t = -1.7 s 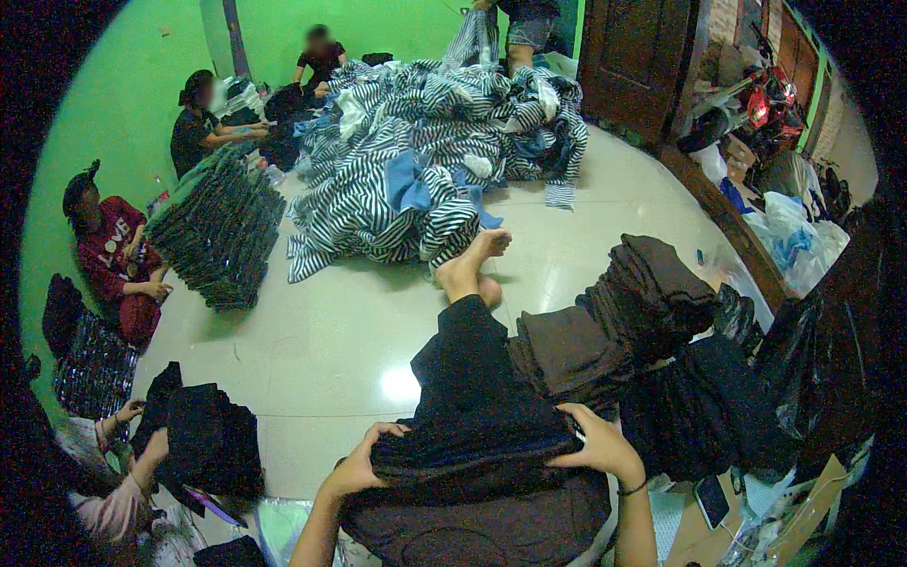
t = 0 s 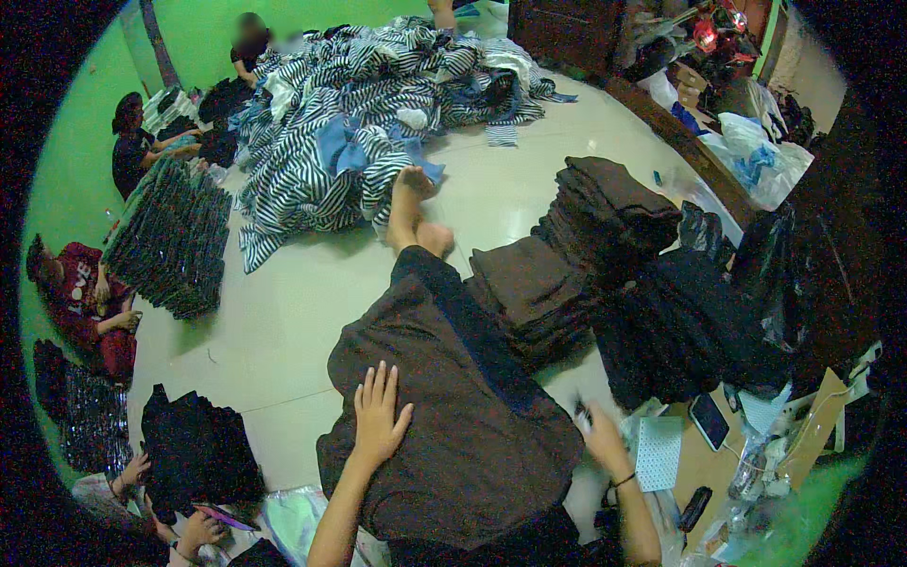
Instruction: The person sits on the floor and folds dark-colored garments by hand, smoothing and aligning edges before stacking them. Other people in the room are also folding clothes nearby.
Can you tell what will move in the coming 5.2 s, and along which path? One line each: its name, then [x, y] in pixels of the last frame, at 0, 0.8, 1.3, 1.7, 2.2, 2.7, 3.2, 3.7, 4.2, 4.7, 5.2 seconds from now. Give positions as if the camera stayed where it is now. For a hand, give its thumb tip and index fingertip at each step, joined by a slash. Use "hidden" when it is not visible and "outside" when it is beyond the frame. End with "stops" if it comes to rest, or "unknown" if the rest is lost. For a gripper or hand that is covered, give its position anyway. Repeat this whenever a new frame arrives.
pile of unfolded brown and dark shirts: [451, 432] [449, 429] [443, 430] [443, 430] [455, 432] [455, 429] [469, 425] [459, 430] [454, 438] [444, 417] [441, 422]
thread snips: [582, 412] [582, 443] [582, 438] [579, 423] [525, 363] [577, 355] [610, 472] [635, 478] [618, 502] [611, 471] [580, 482]
left hand: [411, 406]/[393, 368] [475, 311]/[470, 308] [332, 459]/[329, 459] outside [455, 418]/[448, 406] [513, 376]/[513, 365] [529, 432]/[512, 350] [443, 494]/[443, 459] [349, 508]/[344, 491] [341, 480]/[361, 472] [324, 481]/[333, 473]
right hand: [576, 415]/[583, 405] [576, 454]/[588, 444] [579, 448]/[588, 438] [578, 437]/[582, 430] [510, 371]/[520, 358] [556, 355]/[565, 352] [585, 469]/[594, 462] [602, 479]/[602, 478] [614, 509]/[621, 503] [582, 483]/[587, 480] [577, 489]/[590, 471]

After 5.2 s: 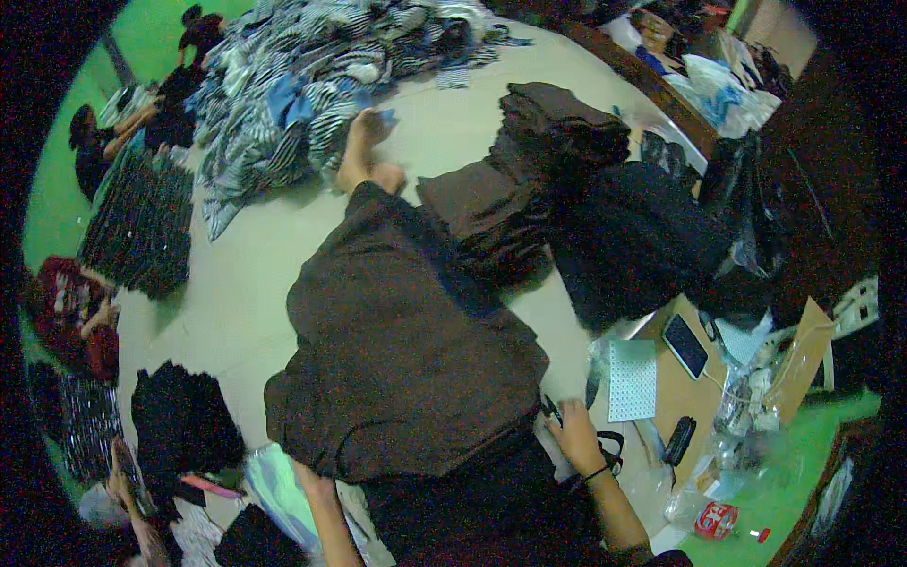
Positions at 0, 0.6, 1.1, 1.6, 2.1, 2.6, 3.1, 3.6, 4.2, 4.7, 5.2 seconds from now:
small stack of folded brown garments: [482, 217] [482, 217] [482, 217] [482, 217] [482, 217] [485, 219] [492, 225] [508, 257] [538, 297] [580, 354] [581, 360]
thread snips: [553, 412] [560, 430] [567, 444] stops
light blue sticker sheet: [632, 380] [632, 380] [636, 382] [654, 394] stops
left hand: [298, 433]/[308, 425] [258, 438]/[249, 436] [294, 341]/[271, 322] [392, 354]/[371, 323] [408, 354]/[385, 324] [414, 352]/[391, 324] [410, 347]/[388, 320] [392, 347]/[368, 323] [486, 435]/[476, 404] [549, 361]/[536, 356] [555, 374]/[532, 363]
right hand: [551, 420]/[562, 401] [493, 366]/[499, 331] [601, 389]/[632, 369] [601, 376]/[615, 362] [527, 277]/[523, 273] [512, 284]/[513, 277] [512, 293]/[515, 284] [525, 321]/[527, 310] [554, 350]/[557, 336] [588, 382]/[594, 365] [599, 398]/[595, 388]

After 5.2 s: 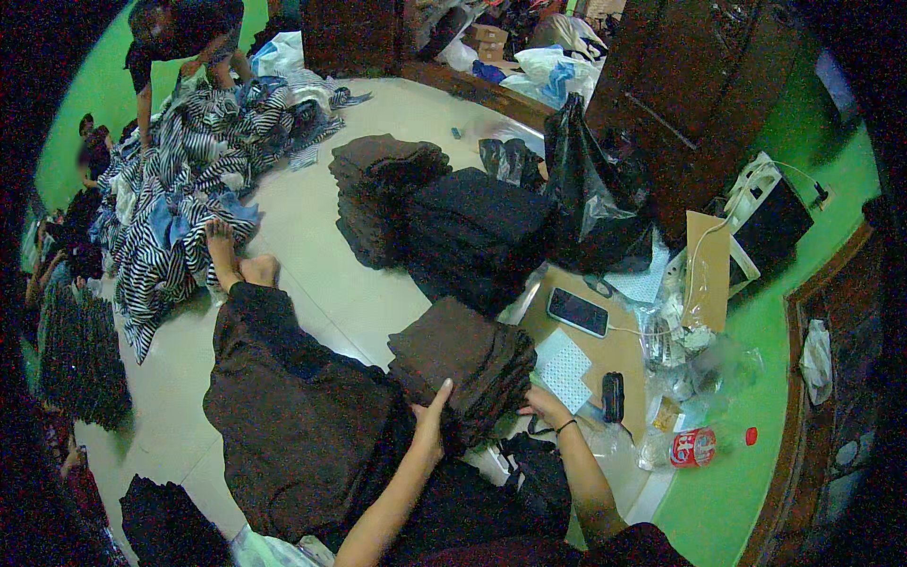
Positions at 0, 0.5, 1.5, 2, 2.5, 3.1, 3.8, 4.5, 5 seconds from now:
small stack of folded brown garments: [462, 366] [460, 364] [463, 362] [460, 361] [460, 364] [463, 365] [459, 373] [502, 390] [627, 333]
light blue sticker sheet: [564, 369] [565, 369] [583, 390] stops
smartphone: [578, 312] [578, 312] [578, 312] [575, 310] [576, 313] [619, 333] [626, 344] stops
left hand: [446, 387]/[432, 387] [455, 392]/[424, 391] [450, 403]/[414, 393] [451, 406]/[415, 400] [450, 407]/[415, 405] [452, 409]/[430, 408] [413, 401]/[433, 397] [459, 398]/[454, 401] [581, 352]/[577, 348]
right hand: [517, 394]/[511, 387] [548, 379]/[559, 356] [556, 390]/[568, 369] [574, 339]/[605, 302] [582, 340]/[595, 309] [609, 347]/[630, 341] [485, 345]/[475, 356] [547, 389]/[532, 382] [674, 326]/[657, 306]

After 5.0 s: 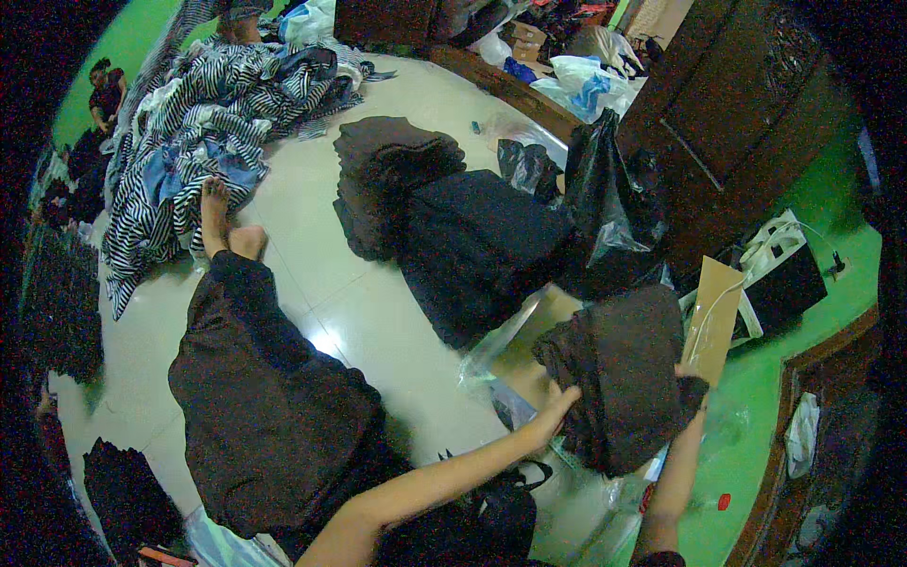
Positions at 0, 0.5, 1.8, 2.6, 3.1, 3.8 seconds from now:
pile of unfolded brown and dark shirts: [272, 418] [272, 418] [270, 404] [268, 395] [212, 386] [229, 196]
small stack of folded brown garments: [621, 376] [561, 361] stops
left hand: [570, 387]/[566, 379] [532, 373]/[524, 368] [249, 485]/[227, 477] [212, 488]/[224, 466] [127, 469]/[137, 432] [70, 306]/[90, 269]
right hand: [670, 376]/[656, 350] [581, 338]/[575, 322] [349, 428]/[343, 370] [348, 436]/[353, 405] [337, 391]/[331, 380] outside

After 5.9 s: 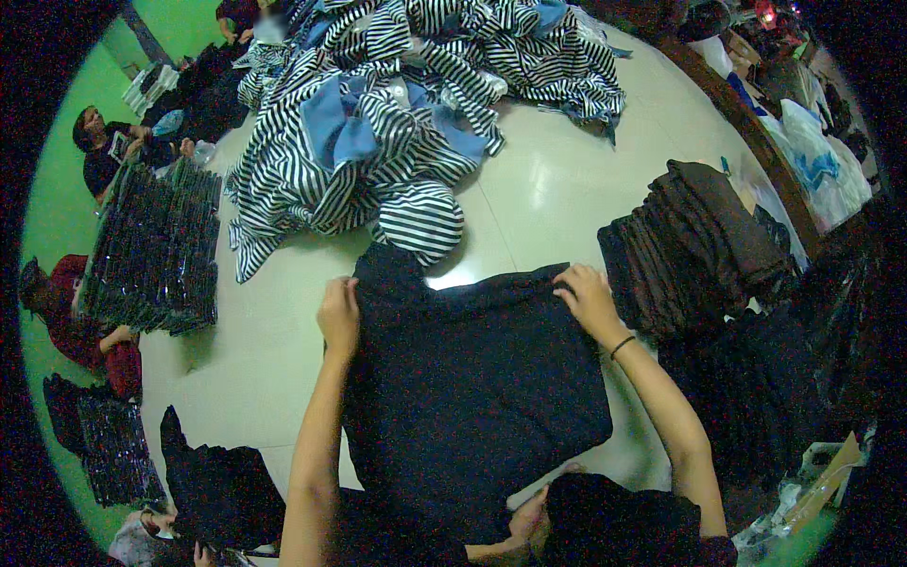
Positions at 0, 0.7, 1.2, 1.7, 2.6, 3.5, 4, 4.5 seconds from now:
black shirt: [471, 383] [471, 382] [468, 376] [466, 384] [459, 398] [459, 392] [455, 380] [455, 383]
left hand: [353, 284]/[349, 284] [415, 351]/[393, 316] [519, 468]/[516, 455] [475, 510]/[474, 495] [398, 511]/[388, 510] [452, 539]/[457, 534] [376, 446]/[366, 442] [365, 466]/[358, 469]
right hand: [560, 296]/[558, 277] [557, 400]/[554, 360] [536, 475]/[514, 443] [606, 425]/[584, 413] [615, 422]/[597, 411] [611, 423]/[601, 413] [590, 371]/[595, 362] [592, 386]/[601, 377]

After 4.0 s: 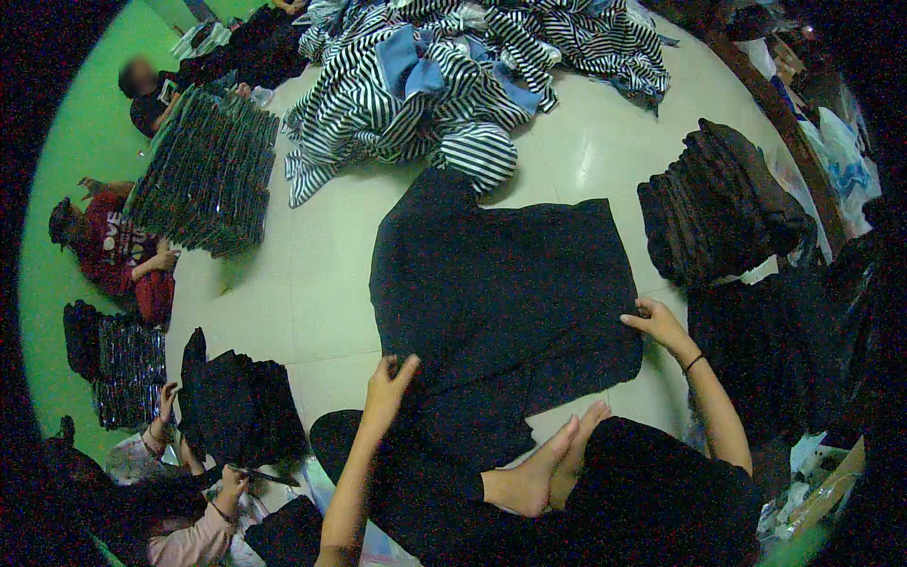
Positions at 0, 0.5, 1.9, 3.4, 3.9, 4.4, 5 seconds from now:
black shirt: [496, 305] [497, 305] [502, 314] [502, 306] [488, 314] [485, 311] [475, 294]
left hand: [411, 362]/[399, 361] [395, 383]/[386, 389] [400, 222]/[394, 226] [607, 368]/[608, 350] [542, 375]/[536, 362] [408, 413]/[399, 411] [445, 372]/[425, 348]
right hand: [624, 315]/[629, 311] [626, 328]/[635, 322] [603, 243]/[596, 230] [614, 280]/[621, 259] [523, 260]/[535, 241] [431, 424]/[414, 362] [479, 337]/[478, 330]

